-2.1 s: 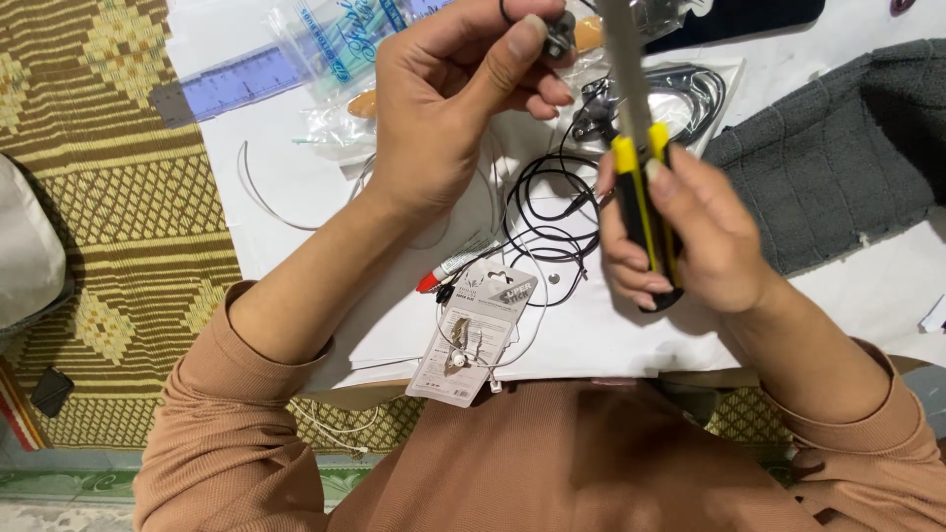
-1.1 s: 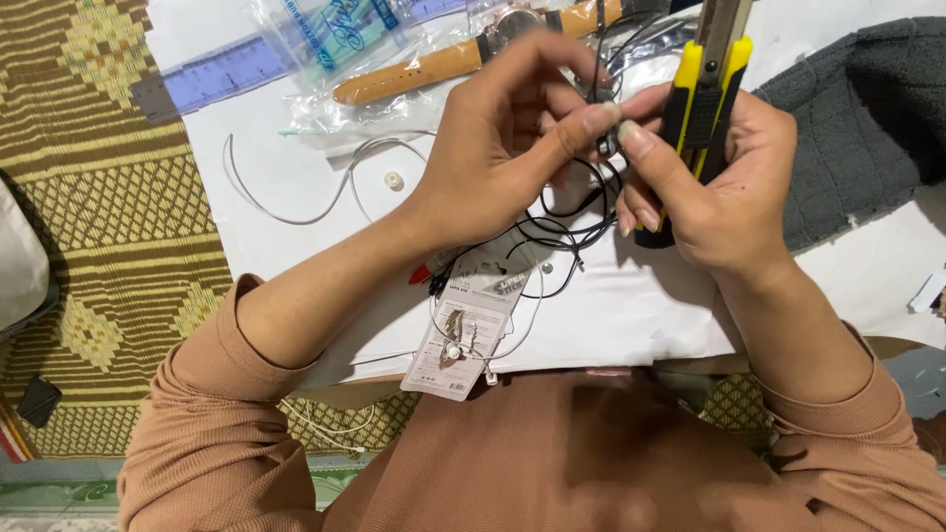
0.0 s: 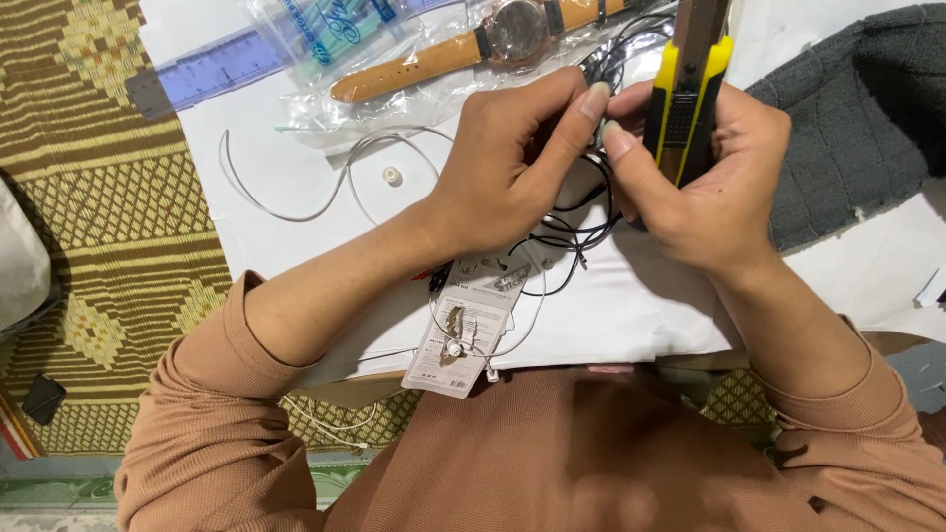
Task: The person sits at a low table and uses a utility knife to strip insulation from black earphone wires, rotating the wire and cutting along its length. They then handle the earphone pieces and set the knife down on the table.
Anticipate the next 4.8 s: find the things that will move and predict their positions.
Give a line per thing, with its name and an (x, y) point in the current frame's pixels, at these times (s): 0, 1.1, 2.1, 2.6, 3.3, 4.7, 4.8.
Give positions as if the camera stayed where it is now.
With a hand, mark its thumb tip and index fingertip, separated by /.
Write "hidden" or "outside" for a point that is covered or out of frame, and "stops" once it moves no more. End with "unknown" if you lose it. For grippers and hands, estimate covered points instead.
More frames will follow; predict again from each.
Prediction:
yellow and black utility knife: (690, 77) (695, 77) (671, 95) (657, 105) (627, 159) (611, 170) (611, 170)
black wired earphones: (585, 199) (582, 213) (575, 226) (569, 231) (558, 182) stops
left hand: (597, 106)/(575, 145) (595, 105)/(596, 145) (599, 117)/(589, 152) (601, 119)/(599, 149) (501, 30)/(502, 106) (490, 33)/(487, 104) (492, 31)/(494, 102)
right hand: (613, 139)/(620, 109) (605, 152)/(613, 125) (600, 169)/(614, 115) (596, 170)/(606, 112) (636, 200)/(612, 156) (612, 204)/(610, 171) (612, 202)/(610, 170)

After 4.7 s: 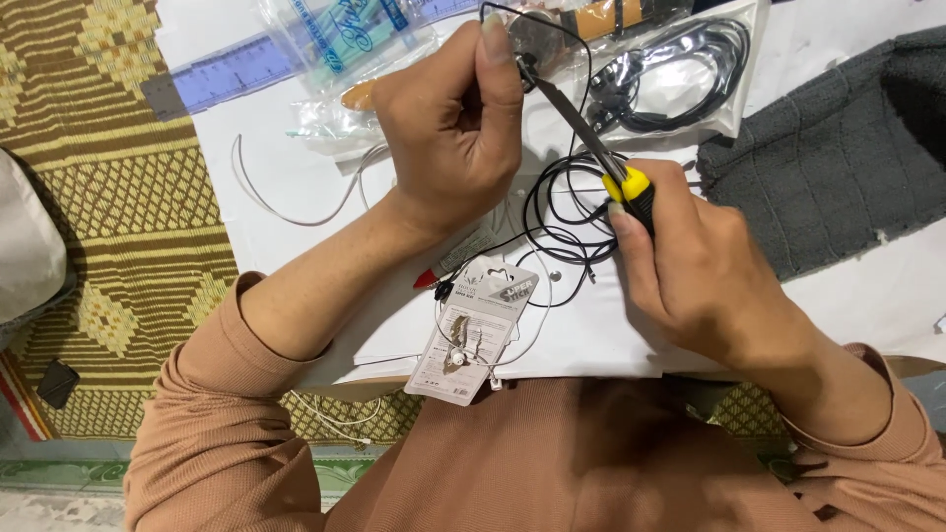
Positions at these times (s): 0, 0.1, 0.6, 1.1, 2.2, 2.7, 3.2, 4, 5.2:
yellow and black utility knife: (624, 180) (623, 180) (614, 180) (609, 174) (594, 170) (595, 158) (667, 133) (638, 162) (630, 177)
left hand: (505, 44)/(500, 113) (506, 41)/(506, 111) (496, 34)/(512, 92) (502, 31)/(514, 104) (508, 62)/(535, 124) (516, 65)/(539, 134) (577, 58)/(537, 55) (605, 86)/(595, 60) (605, 110)/(552, 112)
right hand: (624, 215)/(622, 182) (623, 213)/(623, 180) (615, 211)/(611, 184) (609, 203)/(604, 180) (590, 201)/(585, 170) (592, 187)/(586, 172) (657, 159)/(619, 151) (656, 188)/(597, 202) (648, 200)/(602, 222)

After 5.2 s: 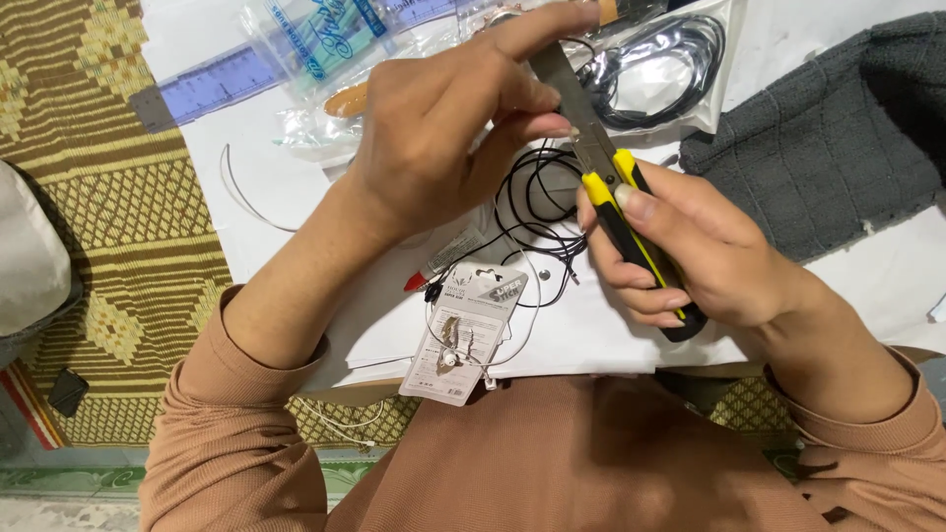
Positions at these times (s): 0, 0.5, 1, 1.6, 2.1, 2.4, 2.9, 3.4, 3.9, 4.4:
yellow and black utility knife: (609, 177) (602, 177) (607, 179) (611, 176) (609, 167) (603, 157) (591, 152) (569, 150) (548, 136) (538, 123)
black wired earphones: (540, 192) (541, 194) (540, 194) (542, 193) (541, 193) (539, 196) (543, 199) (537, 200) (528, 209) (522, 219)
left hand: (580, 112)/(528, 116) (572, 98)/(527, 98) (581, 118)/(514, 115) (565, 95)/(536, 7) (559, 82)/(448, 60) (549, 65)/(533, 98) (474, 30)/(509, 95) (481, 38)/(522, 67) (474, 25)/(502, 69) (475, 31)/(495, 80)
right hand: (627, 200)/(583, 222) (612, 204)/(577, 216) (626, 200)/(576, 225) (629, 202)/(586, 219) (628, 195)/(580, 208) (600, 199)/(558, 168) (582, 193)/(575, 113) (571, 187)/(565, 125) (550, 176)/(534, 144) (540, 163)/(526, 128)

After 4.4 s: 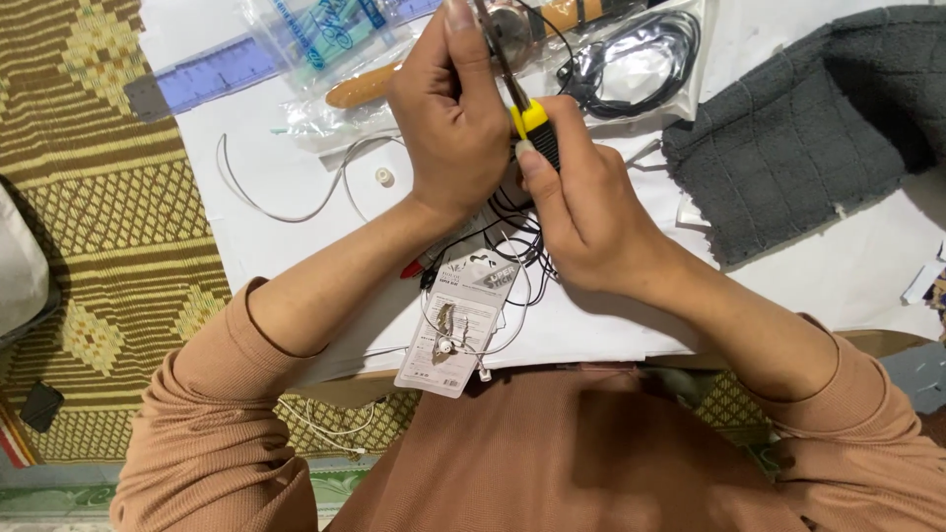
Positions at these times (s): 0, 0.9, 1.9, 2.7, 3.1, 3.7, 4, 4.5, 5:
yellow and black utility knife: (528, 118) (545, 129) (533, 137) (536, 127) (538, 129) (553, 137) (558, 153) (551, 160) (547, 157)
black wired earphones: (514, 210) (518, 205) (511, 207) (510, 225) (506, 231) (514, 212) stops
left hand: (468, 24)/(487, 74) (460, 20)/(479, 74) (455, 30)/(475, 78) (466, 36)/(487, 80) (470, 39)/(488, 91) (466, 27)/(491, 75) (455, 29)/(479, 69) (453, 33)/(477, 84) (463, 39)/(478, 92)
right hand: (530, 157)/(516, 123) (549, 167)/(553, 125) (538, 174)/(526, 139) (528, 163)/(518, 154) (538, 158)/(507, 148) (550, 175)/(547, 128) (561, 193)/(572, 131) (551, 200)/(546, 157) (549, 192)/(537, 157)

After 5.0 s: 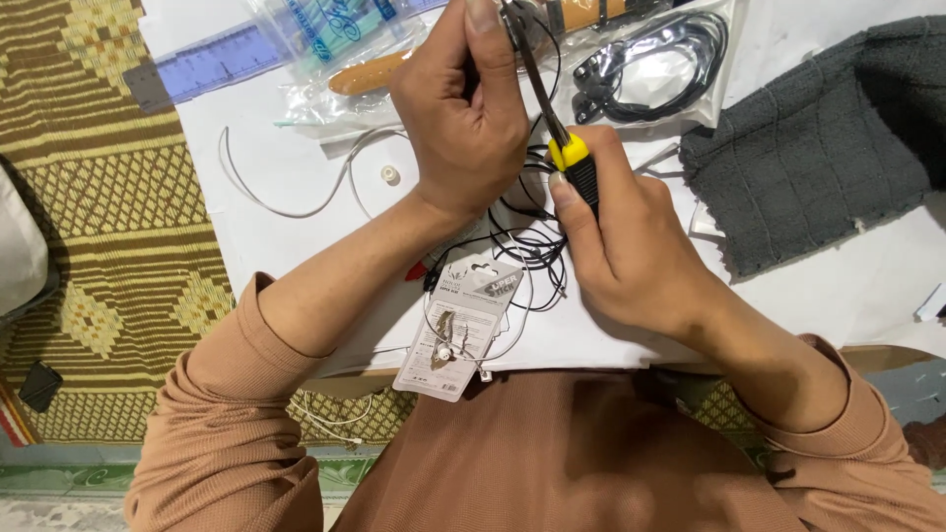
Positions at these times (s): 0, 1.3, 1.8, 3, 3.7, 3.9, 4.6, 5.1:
yellow and black utility knife: (568, 149) (582, 144) (582, 142) (579, 117) (560, 116) (564, 110) (593, 128) (710, 92)
left hand: (489, 19)/(499, 78) (486, 10)/(502, 69) (503, 8)/(513, 71) (523, 18)/(522, 84) (496, 17)/(505, 82) (506, 17)/(510, 76) (512, 27)/(526, 79) (535, 41)/(534, 102)
right hand: (567, 187)/(557, 149) (579, 181)/(565, 149) (576, 181)/(580, 139) (568, 153)/(560, 151) (551, 153)/(551, 138) (554, 146)/(549, 146) (887, 190)/(537, 69) (660, 142)/(635, 96)

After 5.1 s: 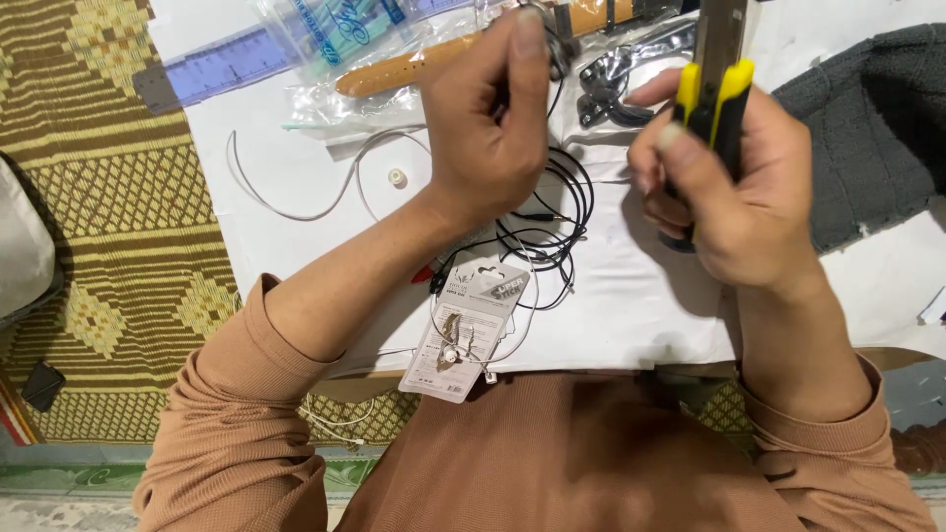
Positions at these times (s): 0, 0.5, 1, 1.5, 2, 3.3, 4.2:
yellow and black utility knife: (712, 92) (694, 89) (685, 93) (689, 81) (678, 83) (665, 81) (678, 60)
black wired earphones: (547, 204) (560, 208) (555, 214) (558, 214) (560, 224) stops
left hand: (541, 40)/(539, 102) (598, 81)/(585, 122) (600, 75)/(585, 114) (607, 81)/(605, 93) (609, 92)/(603, 87) (619, 95)/(593, 81) (617, 92)/(588, 78)
right hand: (663, 141)/(638, 96) (621, 124)/(613, 82) (621, 116)/(612, 80) (620, 95)/(618, 71) (619, 89)/(621, 70) (620, 91)/(620, 104) (614, 82)/(611, 80)

